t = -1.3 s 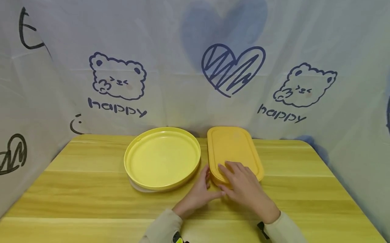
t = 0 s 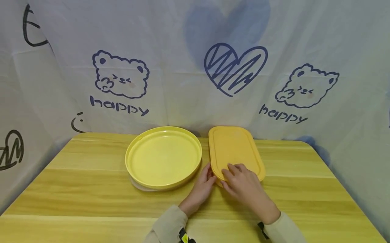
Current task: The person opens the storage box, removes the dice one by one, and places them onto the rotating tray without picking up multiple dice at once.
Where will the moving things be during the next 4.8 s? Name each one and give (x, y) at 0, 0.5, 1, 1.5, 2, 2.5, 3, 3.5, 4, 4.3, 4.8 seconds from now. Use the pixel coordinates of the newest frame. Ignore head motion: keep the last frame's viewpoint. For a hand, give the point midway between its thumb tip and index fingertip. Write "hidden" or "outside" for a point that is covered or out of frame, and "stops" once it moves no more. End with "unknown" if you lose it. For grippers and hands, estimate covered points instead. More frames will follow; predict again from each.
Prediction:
orange rectangular box lid: (236, 153) (236, 152) (237, 150) (240, 146) (241, 139) (254, 133) (272, 137) (280, 149) (285, 160) (281, 164) (278, 167)
right hand: (220, 174) (220, 167) (226, 162) (231, 158) (242, 151) (262, 145) (283, 147) (293, 154) (298, 172) (298, 183) (297, 188)

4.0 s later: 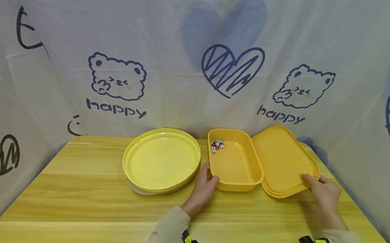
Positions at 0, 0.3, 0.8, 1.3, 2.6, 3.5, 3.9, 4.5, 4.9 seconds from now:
orange rectangular box lid: (283, 161) (279, 163) (276, 168) stops
left hand: (211, 165) (210, 166) (208, 167) (190, 167) (155, 185) (158, 186) stops
right hand: (297, 173) (296, 183) (296, 188) unknown

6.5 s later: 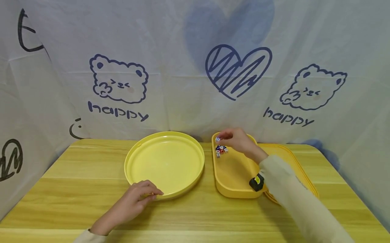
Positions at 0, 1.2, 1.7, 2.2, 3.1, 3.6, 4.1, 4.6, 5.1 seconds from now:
white die: (218, 139) (180, 171) (176, 179) (179, 175) (185, 179) stops
right hand: (214, 139) (179, 170) (175, 177) (177, 173) (181, 163) (193, 142) (212, 131) (225, 130) (228, 139)

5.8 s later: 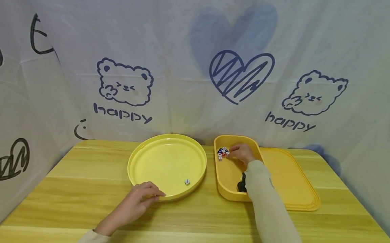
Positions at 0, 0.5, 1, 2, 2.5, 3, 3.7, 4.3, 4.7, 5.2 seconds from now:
white die: (227, 153) (228, 152) (229, 151) (224, 141) (224, 139) (223, 135) (215, 141) (209, 144) (200, 153) (190, 168)
right hand: (225, 152) (225, 152) (226, 150) (220, 140) (221, 138) (219, 135) (212, 141) (206, 144) (198, 153) (188, 167)

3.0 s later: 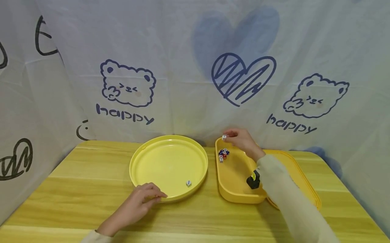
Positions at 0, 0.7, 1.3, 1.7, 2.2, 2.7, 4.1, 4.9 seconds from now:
white die: (224, 137) (216, 143) (211, 146) (202, 155) (192, 169) (182, 176) (179, 192) (179, 192)
right hand: (220, 137) (213, 142) (208, 146) (200, 154) (190, 168) (180, 175) (180, 173) (208, 140)

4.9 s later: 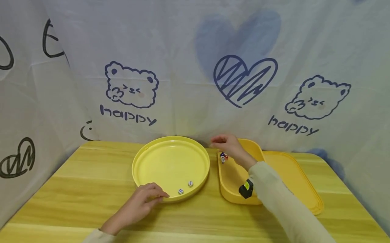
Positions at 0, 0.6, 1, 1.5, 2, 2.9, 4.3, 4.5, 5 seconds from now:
dark blue die: (230, 154) (230, 154) (230, 154) (230, 154) (229, 154) (231, 150) (216, 139) (213, 141) (205, 150)
right hand: (210, 141) (223, 141) (229, 144) (229, 148) (226, 152) (228, 150) (213, 139) (210, 141) (202, 150)

